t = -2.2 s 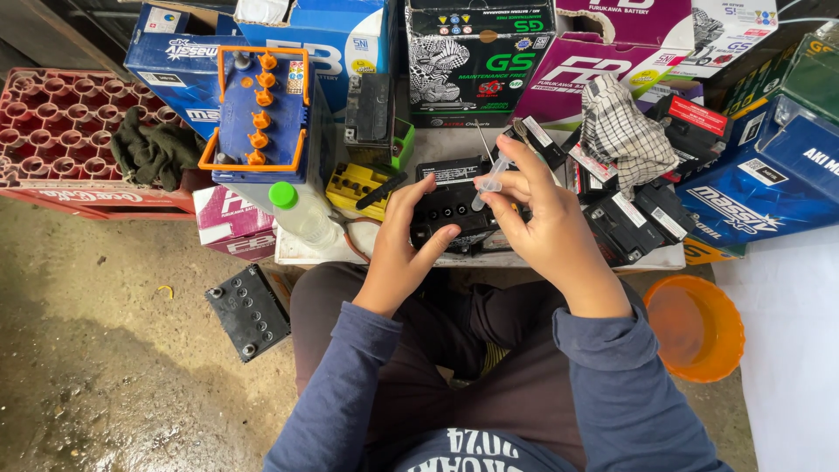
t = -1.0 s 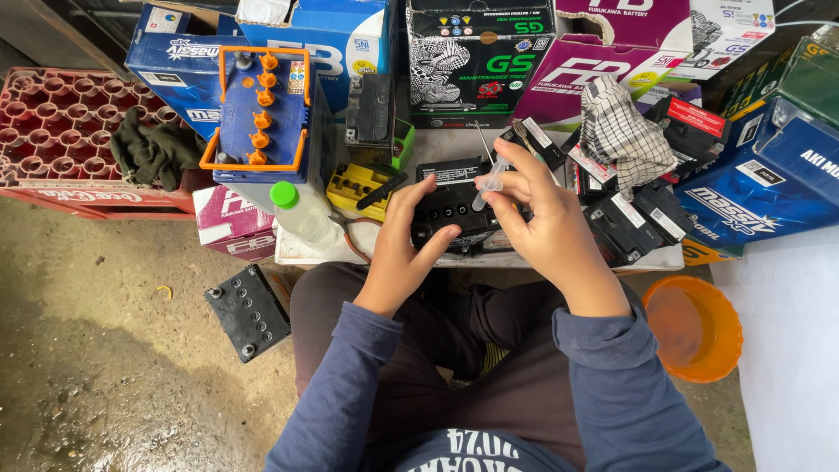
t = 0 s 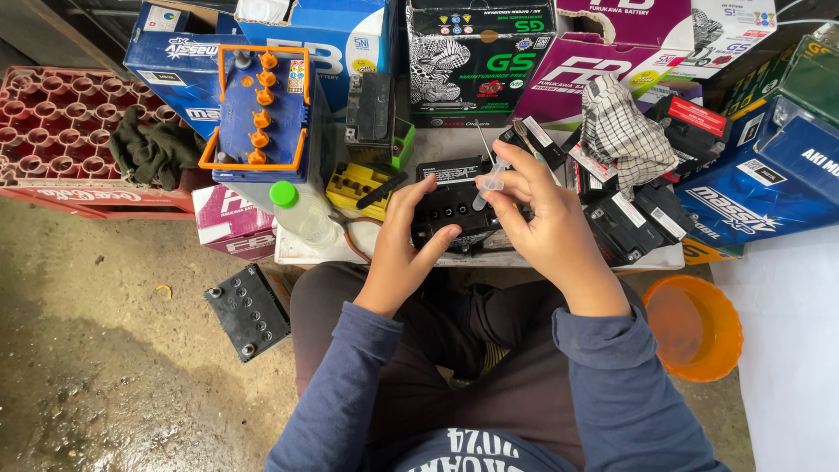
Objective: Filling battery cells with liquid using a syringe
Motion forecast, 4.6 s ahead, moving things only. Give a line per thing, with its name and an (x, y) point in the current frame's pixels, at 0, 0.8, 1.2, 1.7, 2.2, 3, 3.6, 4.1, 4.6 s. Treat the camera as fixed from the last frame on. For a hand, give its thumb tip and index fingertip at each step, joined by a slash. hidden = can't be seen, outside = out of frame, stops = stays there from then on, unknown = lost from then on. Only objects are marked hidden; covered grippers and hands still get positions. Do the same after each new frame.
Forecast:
right hand: (494, 196)/(498, 142) (493, 195)/(496, 142) (494, 194)/(494, 144) (493, 195)/(493, 145) (493, 194)/(491, 147) (492, 194)/(488, 150) (490, 195)/(486, 152) (490, 194)/(485, 155) (488, 194)/(482, 158)

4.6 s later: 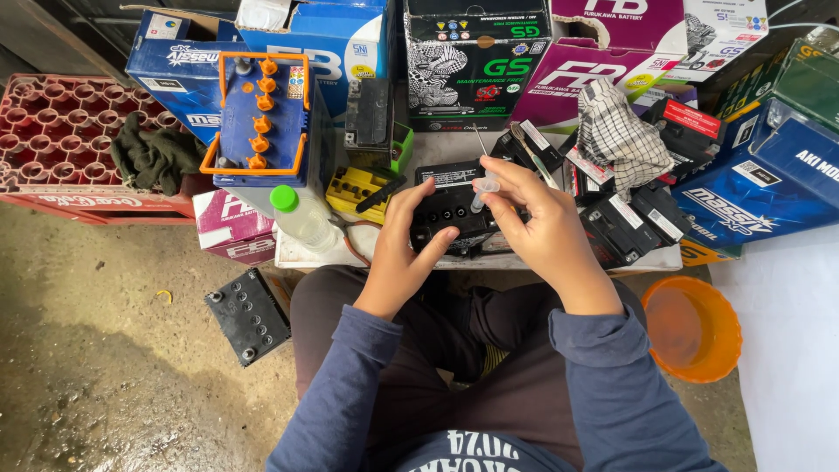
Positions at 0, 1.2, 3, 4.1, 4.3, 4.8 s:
clear plastic syringe: (485, 190) (482, 191) (484, 195) (496, 202) (504, 213) (514, 242)
right hand: (487, 195)/(481, 159) (487, 195)/(478, 165) (486, 202)/(484, 180) (500, 207)/(505, 181) (508, 223)/(514, 200) (515, 261)/(523, 241)

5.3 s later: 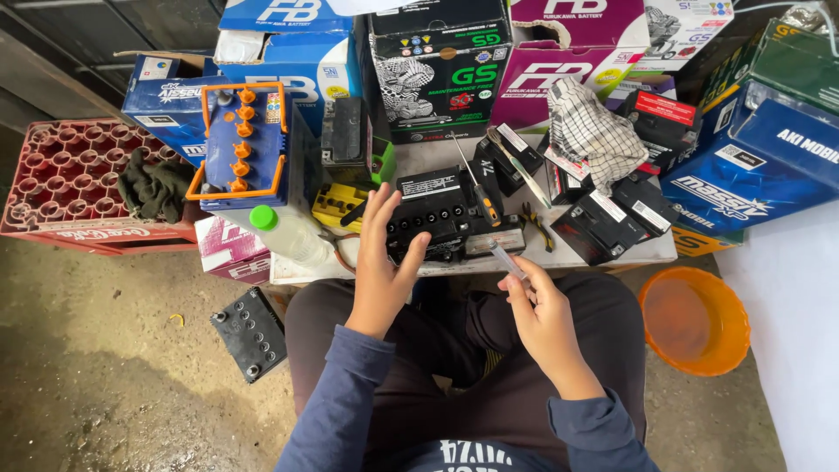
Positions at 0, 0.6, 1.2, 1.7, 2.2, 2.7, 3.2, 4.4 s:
clear plastic syringe: (509, 264) (567, 275) (644, 302) (678, 333) (703, 350) (696, 340) (697, 342) (691, 339)
left hand: (428, 234)/(397, 189) (509, 285)/(520, 252) (617, 333)/(648, 306) (644, 354)/(655, 323) (653, 355)/(656, 326) (654, 353)/(658, 325) (651, 353)/(648, 327) (663, 346)/(660, 335)
right hand: (512, 280)/(510, 258) (577, 294)/(567, 267) (636, 330)/(648, 321) (682, 359)/(687, 352) (706, 358)/(706, 350) (698, 355)/(705, 351) (696, 350)/(699, 343) (690, 344)/(693, 340)

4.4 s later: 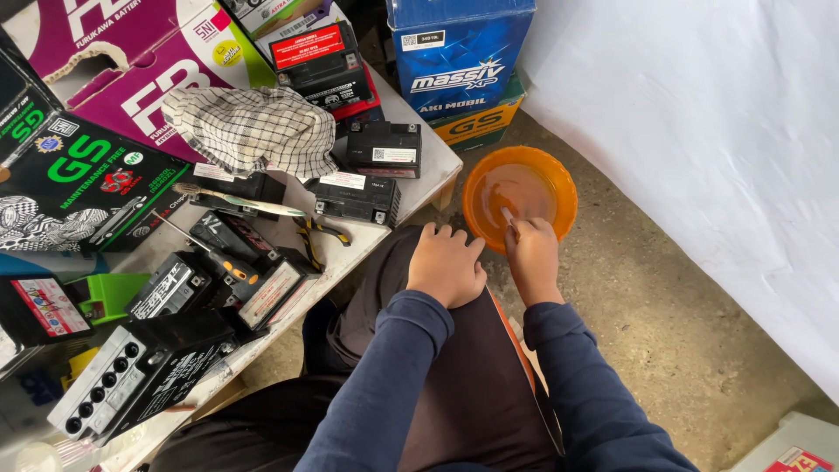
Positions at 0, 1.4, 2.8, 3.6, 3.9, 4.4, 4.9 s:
right hand: (512, 228)/(512, 222) (524, 234)/(511, 223) (528, 236)/(514, 224) (516, 237)/(508, 228) (513, 241)/(510, 233) (513, 236)/(517, 232) (517, 236)/(523, 232)

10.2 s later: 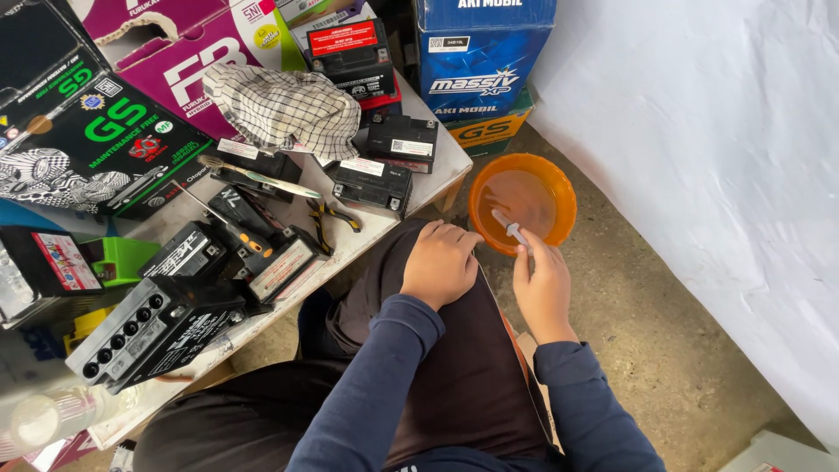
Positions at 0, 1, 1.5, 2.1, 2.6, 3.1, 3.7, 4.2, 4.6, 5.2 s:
clear plastic syringe: (511, 228) (336, 321) (235, 362) (86, 312) (75, 320) (52, 324) (51, 335) (54, 339) (58, 338) (64, 337)
left hand: (468, 252)/(480, 236) (316, 324)/(310, 307) (226, 392)/(189, 373) (137, 375)/(44, 358) stops
right hand: (524, 248)/(522, 231) (362, 326)/(343, 317) (228, 386)/(200, 363) (91, 331)/(45, 288) (86, 331)/(25, 293) (81, 336)/outside (82, 346)/outside (87, 347)/outside (93, 345)/outside (102, 339)/outside

